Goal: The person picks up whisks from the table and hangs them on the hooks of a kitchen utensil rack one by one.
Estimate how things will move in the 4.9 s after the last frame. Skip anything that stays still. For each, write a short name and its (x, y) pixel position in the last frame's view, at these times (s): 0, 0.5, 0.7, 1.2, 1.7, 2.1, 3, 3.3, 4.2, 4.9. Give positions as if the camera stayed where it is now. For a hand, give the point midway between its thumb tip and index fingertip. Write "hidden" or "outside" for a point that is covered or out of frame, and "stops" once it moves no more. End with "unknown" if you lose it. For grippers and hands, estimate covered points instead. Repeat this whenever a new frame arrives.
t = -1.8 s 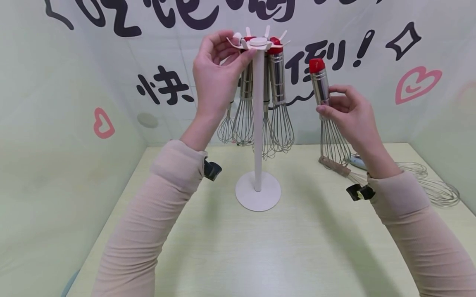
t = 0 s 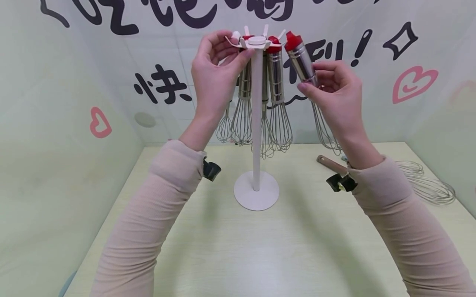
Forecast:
steel whisk with red cap: (310, 86) (303, 88) (300, 89) (293, 92) (283, 97) (281, 98) (279, 98) stops
right hand: (298, 77) (291, 80) (289, 82) (282, 85) (273, 89) (270, 93) (273, 96) (281, 95) (325, 120) (335, 146)

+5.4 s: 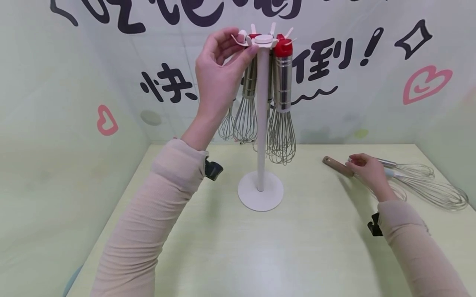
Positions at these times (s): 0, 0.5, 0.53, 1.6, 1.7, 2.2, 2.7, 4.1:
left hand: (241, 41) (241, 41) (241, 41) (242, 43) (241, 43) (240, 43) (240, 42) (228, 35)
right hand: (340, 159) (344, 166) (344, 166) (339, 171) stops

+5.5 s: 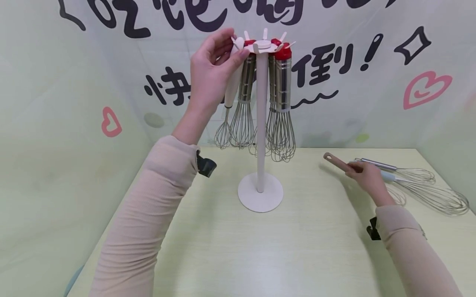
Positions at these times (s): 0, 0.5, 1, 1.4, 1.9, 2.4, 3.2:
whisk with brown wooden handle: (355, 172) (356, 163) (352, 151) (349, 139) (345, 128) (343, 120) (338, 103)
left hand: (234, 42) (235, 42) (241, 44) (246, 46) stops
right hand: (339, 168) (340, 156) (338, 143) (335, 131) (333, 119) (330, 109) (325, 93)

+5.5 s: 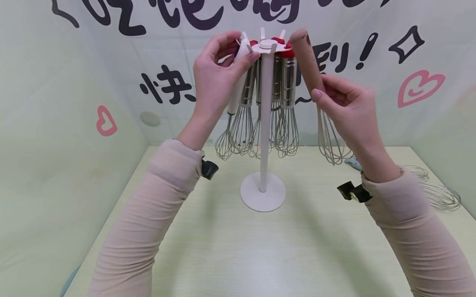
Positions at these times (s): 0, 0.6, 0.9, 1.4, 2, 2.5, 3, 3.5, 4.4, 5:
whisk with brown wooden handle: (318, 96) (308, 98) (302, 98) (298, 98) stops
right hand: (307, 85) (296, 89) (292, 90) (288, 93) (288, 95) (294, 94) (317, 96) (339, 109) (364, 141) (370, 161)

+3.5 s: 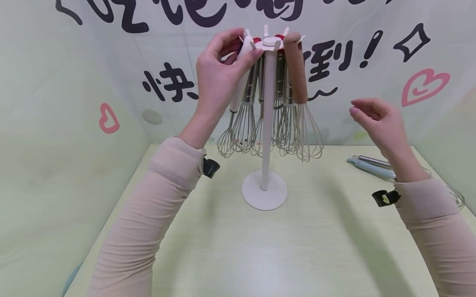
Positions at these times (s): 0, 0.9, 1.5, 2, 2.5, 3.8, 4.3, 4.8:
right hand: (342, 107) (367, 140) (373, 160) (374, 167) (374, 169) (372, 176) (368, 177) (363, 170)

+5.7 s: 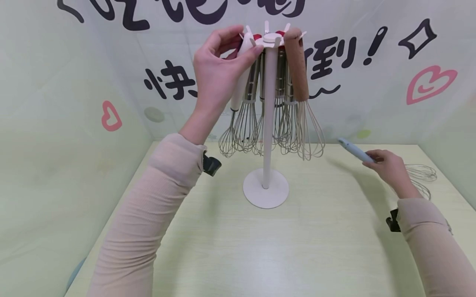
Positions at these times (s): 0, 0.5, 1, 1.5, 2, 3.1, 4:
whisk with light blue handle: (378, 166) (371, 158) (364, 150) (359, 142) (354, 136) (359, 118) (363, 108)
right hand: (356, 158) (354, 147) (349, 140) (344, 132) (343, 126) (350, 110) (353, 99)

